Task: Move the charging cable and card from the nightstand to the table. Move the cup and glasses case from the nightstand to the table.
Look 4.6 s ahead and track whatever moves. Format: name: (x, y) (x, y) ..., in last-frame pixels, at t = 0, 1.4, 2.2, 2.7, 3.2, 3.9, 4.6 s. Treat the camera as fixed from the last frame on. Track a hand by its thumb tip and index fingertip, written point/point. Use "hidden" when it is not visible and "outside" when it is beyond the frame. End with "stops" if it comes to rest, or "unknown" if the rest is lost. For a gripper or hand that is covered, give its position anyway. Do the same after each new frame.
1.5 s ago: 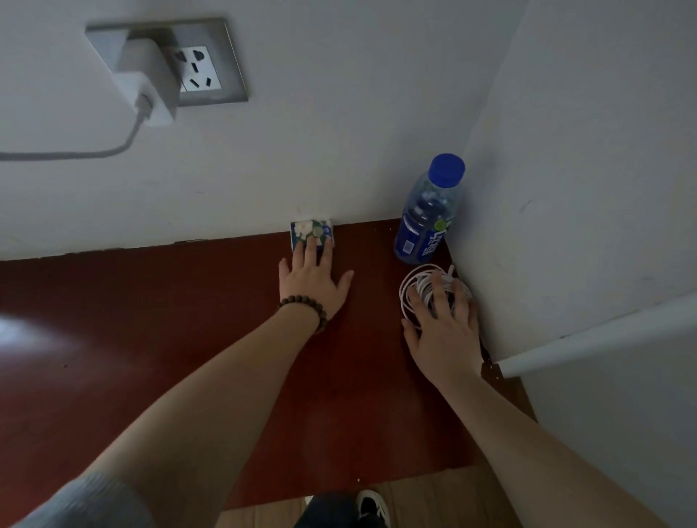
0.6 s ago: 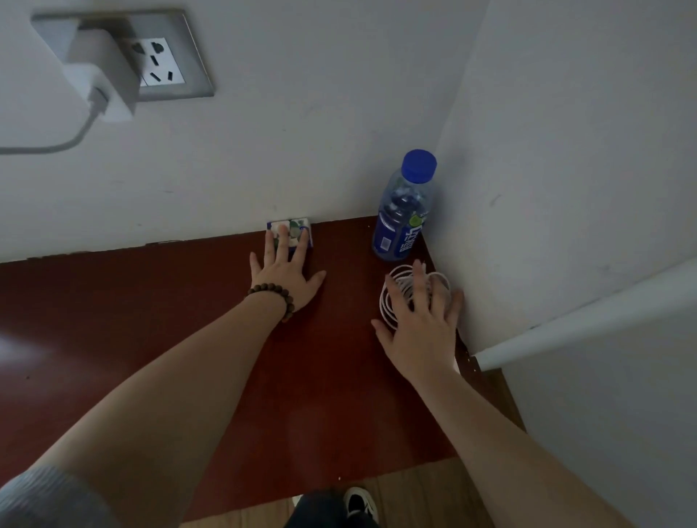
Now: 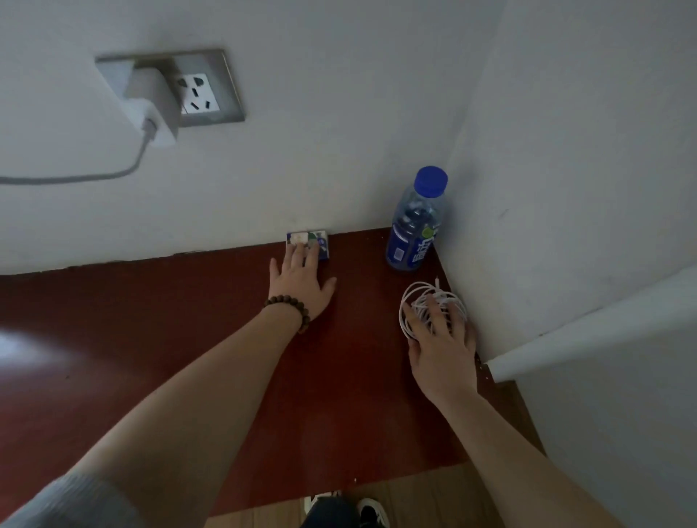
left hand: (334, 274)/(312, 239) outside unknown
right hand: (413, 339)/(408, 301) outside outside outside unknown

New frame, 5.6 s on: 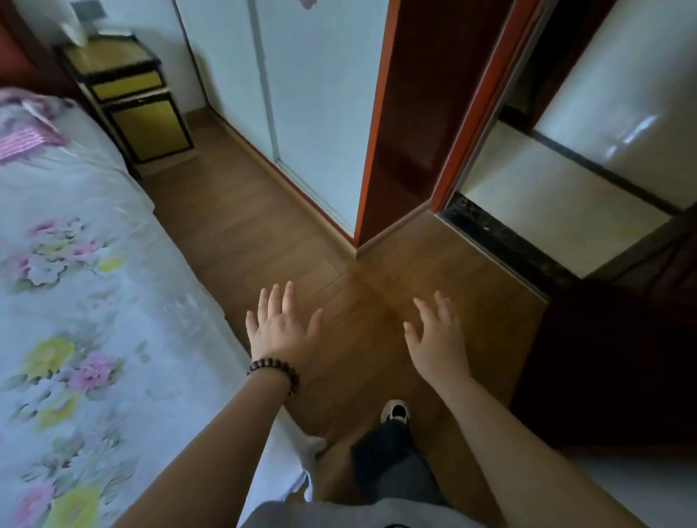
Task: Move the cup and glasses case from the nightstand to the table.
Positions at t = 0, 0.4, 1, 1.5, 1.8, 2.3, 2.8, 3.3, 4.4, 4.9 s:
white ceramic cup: (75, 32) (75, 32) (75, 32) (75, 32) (75, 32) (75, 32) (75, 32) (75, 32) (57, 4) outside
pale green glasses case: (115, 34) (115, 34) (115, 34) (115, 34) (115, 34) (115, 34) (115, 34) (113, 31) (97, 9) outside
left hand: (318, 307)/(287, 280) (325, 221)/(289, 209) (223, 147)/(191, 148) (153, 71)/(124, 69) (133, 38)/(107, 36) (100, 13)/(77, 12) (66, 2)/(47, 0) (78, 25)/(60, 27) (57, 7)/(64, 5) outside
right hand: (405, 321)/(417, 297) (394, 214)/(393, 198) (276, 135)/(275, 126) (209, 71)/(210, 65) (180, 35)/(180, 31) (143, 11)/(143, 8) (108, 3)/(109, 1) (110, 29)/(112, 22) (95, 6)/outside outside

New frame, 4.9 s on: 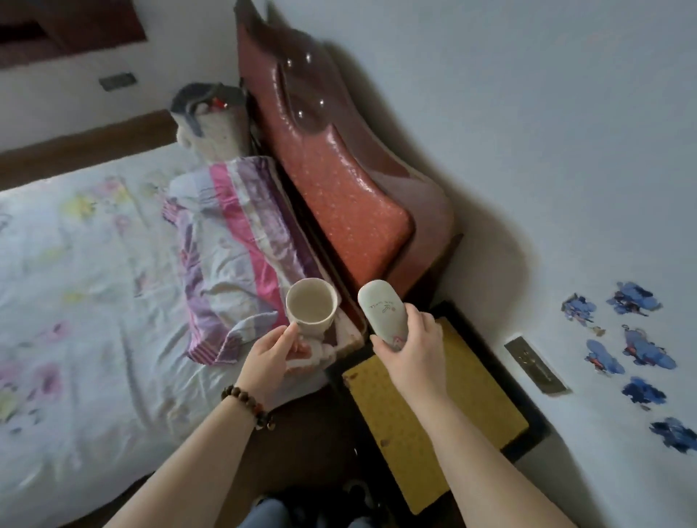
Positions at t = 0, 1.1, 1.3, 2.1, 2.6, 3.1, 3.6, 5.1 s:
white ceramic cup: (313, 306) hidden hidden hidden hidden hidden hidden outside
pale green glasses case: (384, 315) outside outside hidden hidden hidden outside outside
left hand: (297, 326)/(309, 338) outside unknown
right hand: (373, 335)/(406, 301) outside outside unknown

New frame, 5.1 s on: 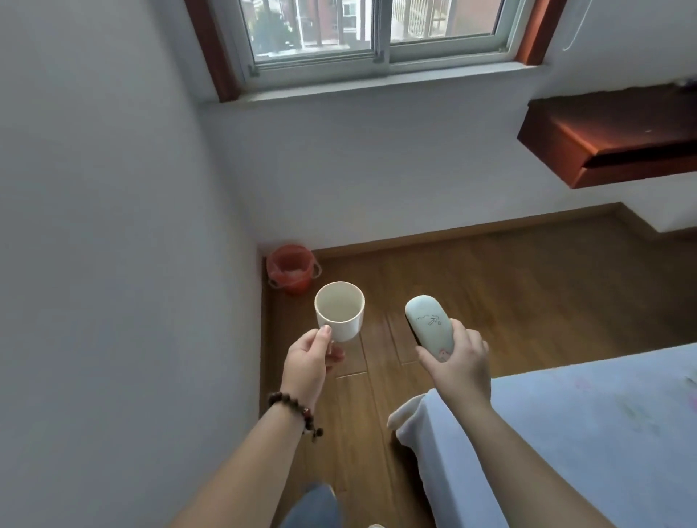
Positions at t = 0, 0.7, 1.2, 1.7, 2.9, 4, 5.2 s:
white ceramic cup: (340, 309) (407, 159) (525, 148) (651, 118) (615, 92) (616, 88) (585, 83)
pale green glasses case: (431, 328) (463, 203) (568, 203) outside (662, 101) (657, 95) (620, 88)
left hand: (326, 329)/(337, 348) (395, 165)/(397, 178) (510, 156)/(501, 162) (632, 123)/(623, 132) (618, 100)/(611, 106) (621, 95)/(603, 90) (597, 89)/(571, 81)
right hand: (420, 346)/(448, 319) (444, 211)/(478, 204) (548, 206)/(587, 206) (685, 177)/outside (660, 107)/(674, 94) (653, 106)/(646, 93) (609, 90)/(616, 86)

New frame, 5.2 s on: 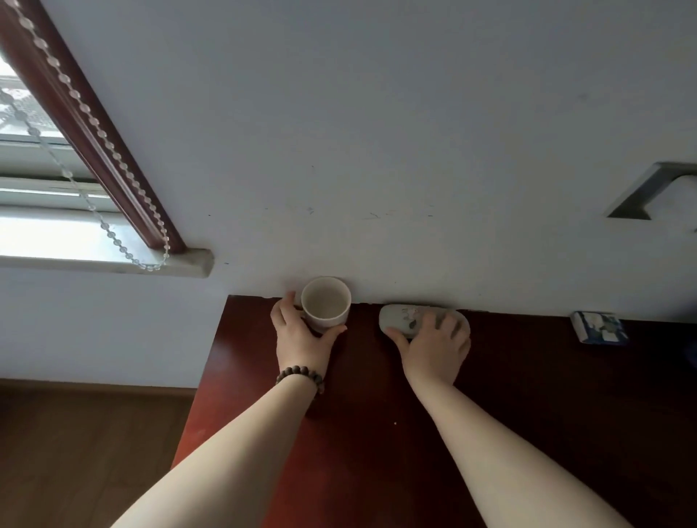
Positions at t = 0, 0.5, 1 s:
right hand: (390, 326)/(427, 311) (384, 332)/(450, 321) (395, 320)/(449, 310)

